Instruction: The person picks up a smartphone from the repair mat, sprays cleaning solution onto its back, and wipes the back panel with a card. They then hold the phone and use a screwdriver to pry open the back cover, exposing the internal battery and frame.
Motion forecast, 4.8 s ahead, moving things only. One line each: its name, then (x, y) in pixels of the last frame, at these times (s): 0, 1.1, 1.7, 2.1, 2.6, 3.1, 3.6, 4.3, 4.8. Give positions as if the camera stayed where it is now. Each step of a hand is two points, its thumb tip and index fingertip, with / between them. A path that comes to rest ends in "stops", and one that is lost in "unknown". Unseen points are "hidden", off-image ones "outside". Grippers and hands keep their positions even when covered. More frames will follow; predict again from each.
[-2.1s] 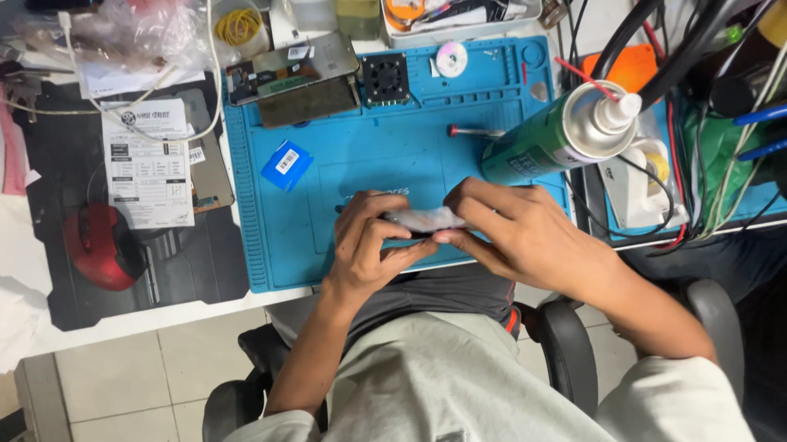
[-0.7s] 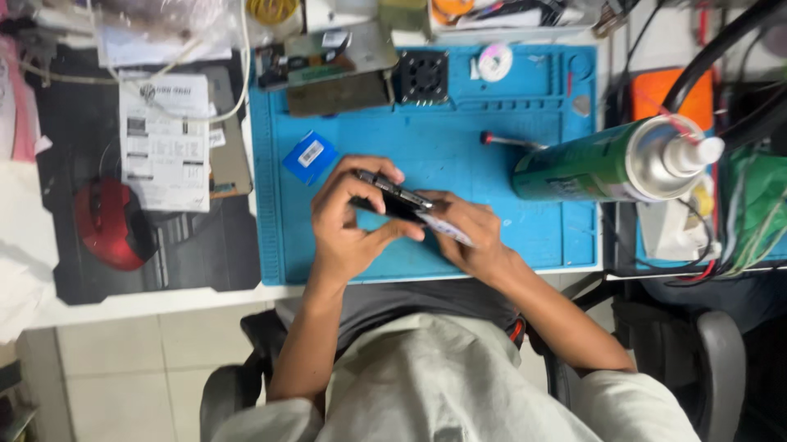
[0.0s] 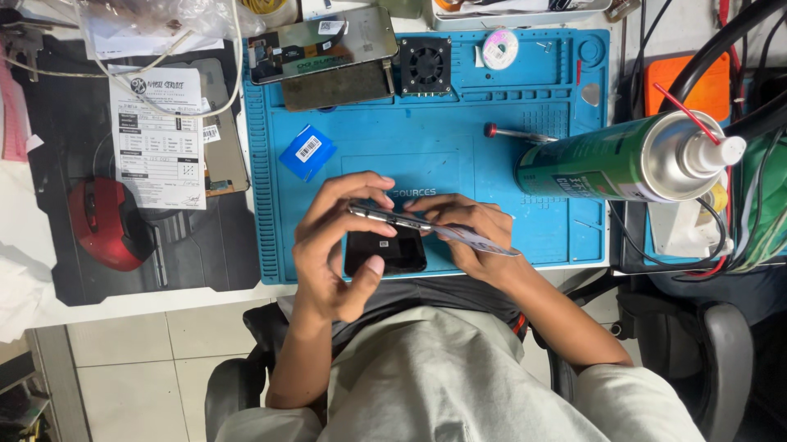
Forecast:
black smartphone body: (390, 219) (411, 223) (382, 188) (384, 158) (370, 187) (360, 193) (362, 206) (380, 222) (382, 231)
dark phone back cover: (385, 250) (410, 267) (381, 217) (379, 196) (364, 213) (359, 230) (363, 246) (377, 260) (378, 269)
printed plastic card: (476, 239) (479, 229) (447, 204) (442, 194) (431, 212) (465, 190) (430, 224) (443, 244) (441, 240)
left hand: (382, 257)/(387, 229) (417, 288)/(412, 235) (410, 258)/(387, 206) (391, 204)/(380, 188) (379, 215)/(372, 202) (367, 230)/(370, 212) (371, 243)/(375, 223) (379, 256)/(383, 233) (379, 262)/(382, 234)
right hand: (436, 221)/(438, 222) (440, 224)/(435, 212) (430, 204)/(426, 194) (418, 198)/(415, 194) (415, 207)/(410, 199) (435, 191)/(431, 190) (430, 225)/(408, 203) (425, 246)/(420, 213) (432, 243)/(416, 215)

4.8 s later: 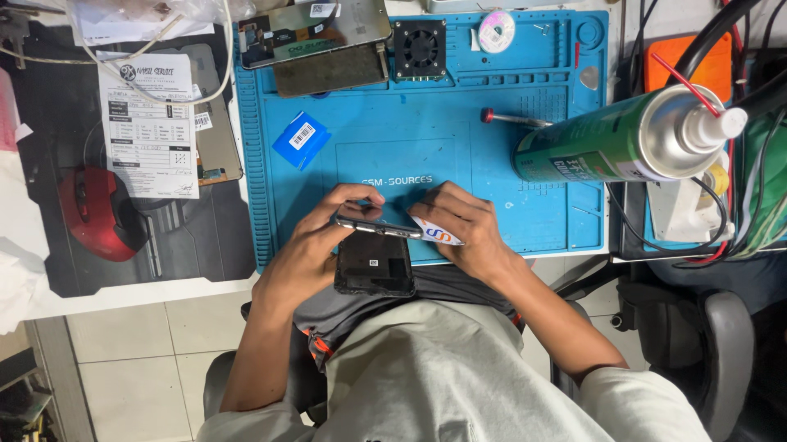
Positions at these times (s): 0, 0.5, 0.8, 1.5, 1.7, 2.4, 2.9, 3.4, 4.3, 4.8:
black smartphone body: (378, 225) (369, 211) (370, 209) (366, 207) (371, 209) (371, 208) (370, 190) (372, 186) (375, 169) (426, 114)
dark phone back cover: (374, 263) (369, 256) (370, 254) (369, 254) (372, 255) (372, 254) (369, 240) (368, 245) (372, 232) (369, 239)
printed plastic card: (438, 233) (435, 225) (433, 224) (428, 225) (425, 229) (426, 231) (433, 206) (419, 218) (438, 170) (502, 132)
left hand: (375, 256)/(378, 227) (371, 258)/(376, 229) (369, 258)/(376, 227) (370, 258)/(376, 228) (371, 258)/(377, 228) (377, 260)/(379, 230) (373, 251)/(375, 222) (373, 252)/(376, 224) (369, 238)/(378, 214) (347, 245)/(371, 241)
right hand: (429, 236)/(412, 208) (427, 229)/(410, 203) (423, 226)/(407, 203) (421, 227)/(407, 199) (422, 228)/(406, 199) (424, 224)/(414, 204) (413, 206)/(412, 195) (424, 226)/(409, 202) (406, 181)/(399, 146) (447, 117)/(447, 86)

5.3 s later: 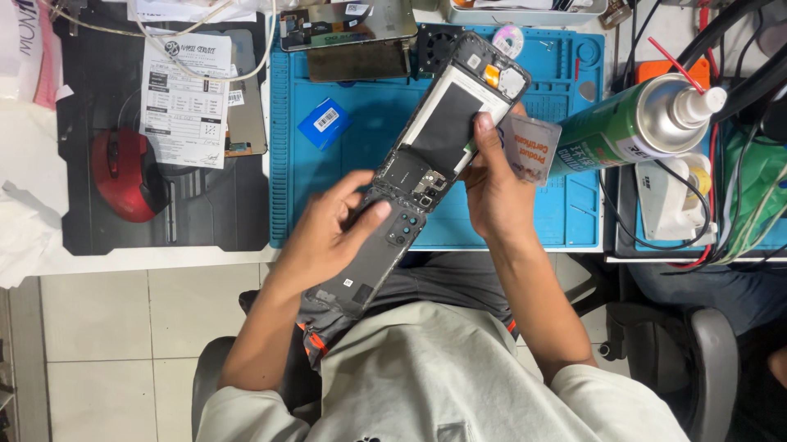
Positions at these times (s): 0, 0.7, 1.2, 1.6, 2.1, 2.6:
black smartphone body: (453, 120) (453, 128) (435, 117) (455, 127) (454, 192) (448, 200)
dark phone back cover: (365, 254) (369, 255) (380, 263) (326, 214) (403, 118) (415, 121)
printed plastic card: (529, 149) (522, 163) (501, 146) (520, 156) (522, 235) (517, 229)
left hand: (384, 213)/(381, 182) (379, 204)/(385, 205) (362, 213)/(367, 213) (267, 199)/(264, 189) (374, 138)/(365, 82) (388, 151)/(374, 70)
right hand: (487, 119)/(491, 85) (489, 129)/(489, 116) (472, 117)/(475, 104) (489, 131)/(505, 113) (475, 210)/(487, 201) (502, 215)/(500, 202)

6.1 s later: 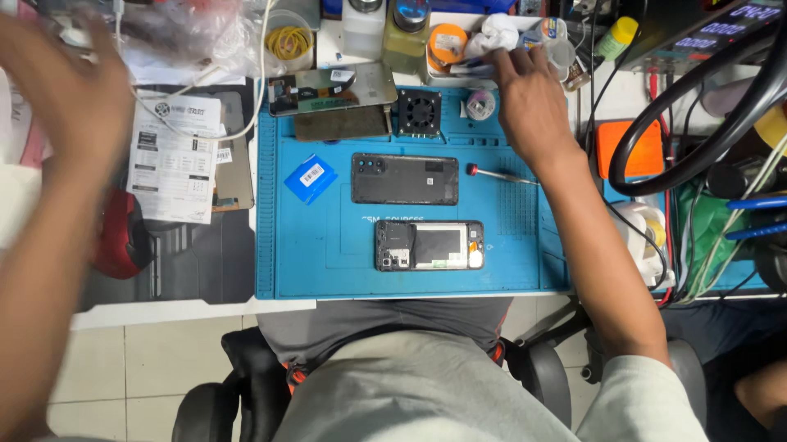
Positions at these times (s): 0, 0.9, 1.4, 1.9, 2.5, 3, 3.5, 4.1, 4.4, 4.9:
black smartphone body: (429, 244) (421, 240) (455, 222) (405, 208) (384, 197) (424, 188) (332, 210) (308, 275) (302, 287) (300, 318)
blue electric rotary tool: hidden hidden hidden hidden hidden (697, 362) (431, 323) (421, 333) (422, 335) (442, 326)
left hand: (118, 54)/(76, 16) (381, 268)/(370, 195) (466, 243)/(437, 179) (411, 214)/(347, 154) (325, 177)/(372, 131) (361, 158)/(449, 120) (263, 262)/(330, 132) (254, 345)/(325, 225) (255, 365)/(312, 241) (285, 414)/(306, 267)
right hand: (508, 83)/(496, 62) (635, 354)/(606, 322) outside (783, 45)/outside unknown

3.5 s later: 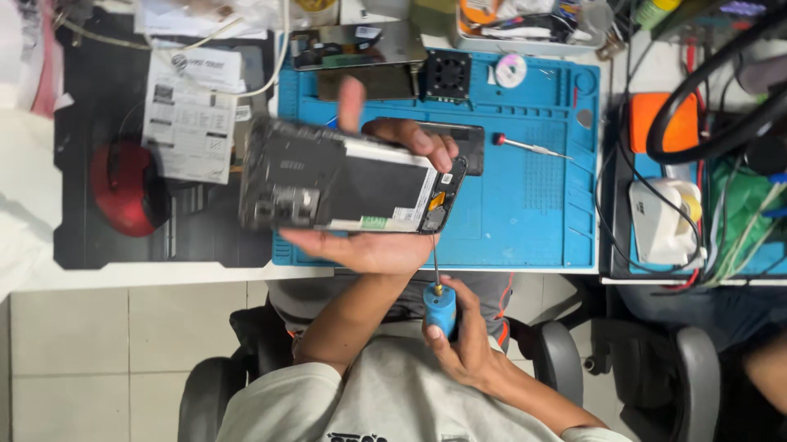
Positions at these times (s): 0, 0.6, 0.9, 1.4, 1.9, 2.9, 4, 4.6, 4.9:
black smartphone body: (350, 179) (323, 246) (316, 258) (315, 289) (329, 302) (247, 194) (407, 223) (387, 224) (390, 227)
blue electric rotary tool: (439, 307) (429, 316) (430, 318) (451, 309) (449, 311) (439, 293) (492, 265) (483, 267) (482, 285)
left hand: (275, 233)/(349, 99) (266, 316)/(343, 193) (266, 336)/(330, 209) (297, 386)/(323, 235) (308, 393)/(334, 244) (205, 264)/(241, 128) (415, 264)/(384, 182) (369, 261)/(342, 199) (407, 222)/(401, 177)
right hand: (431, 327)/(446, 282) (421, 336)/(438, 290) (423, 337)/(438, 290) (441, 326)/(461, 275) (438, 324)/(459, 273) (479, 298)/(410, 244) (512, 319)/(483, 196) (491, 281)/(465, 221) (496, 297)/(465, 243)

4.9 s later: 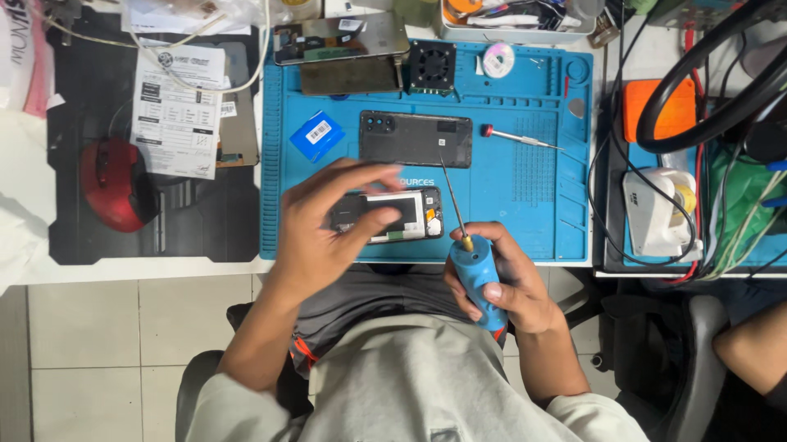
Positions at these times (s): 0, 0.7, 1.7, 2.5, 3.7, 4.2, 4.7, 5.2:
blue electric rotary tool: (476, 277) (469, 276) (460, 283) (462, 259) (455, 286) (451, 288) (449, 285) (451, 279)
left hand: (397, 215)/(390, 169) (451, 196)/(450, 166) (440, 188)/(447, 188) (444, 181)/(452, 177) (442, 193)/(467, 194) (440, 198)/(453, 198) (439, 195)/(453, 190) (442, 195)/(451, 179)
right hand: (489, 290)/(460, 235) (472, 297)/(456, 239) (477, 298)/(438, 246) (445, 267)/(468, 228) (470, 286)/(435, 249) (460, 287)/(432, 244) (456, 287)/(442, 240) (455, 278)/(432, 232)

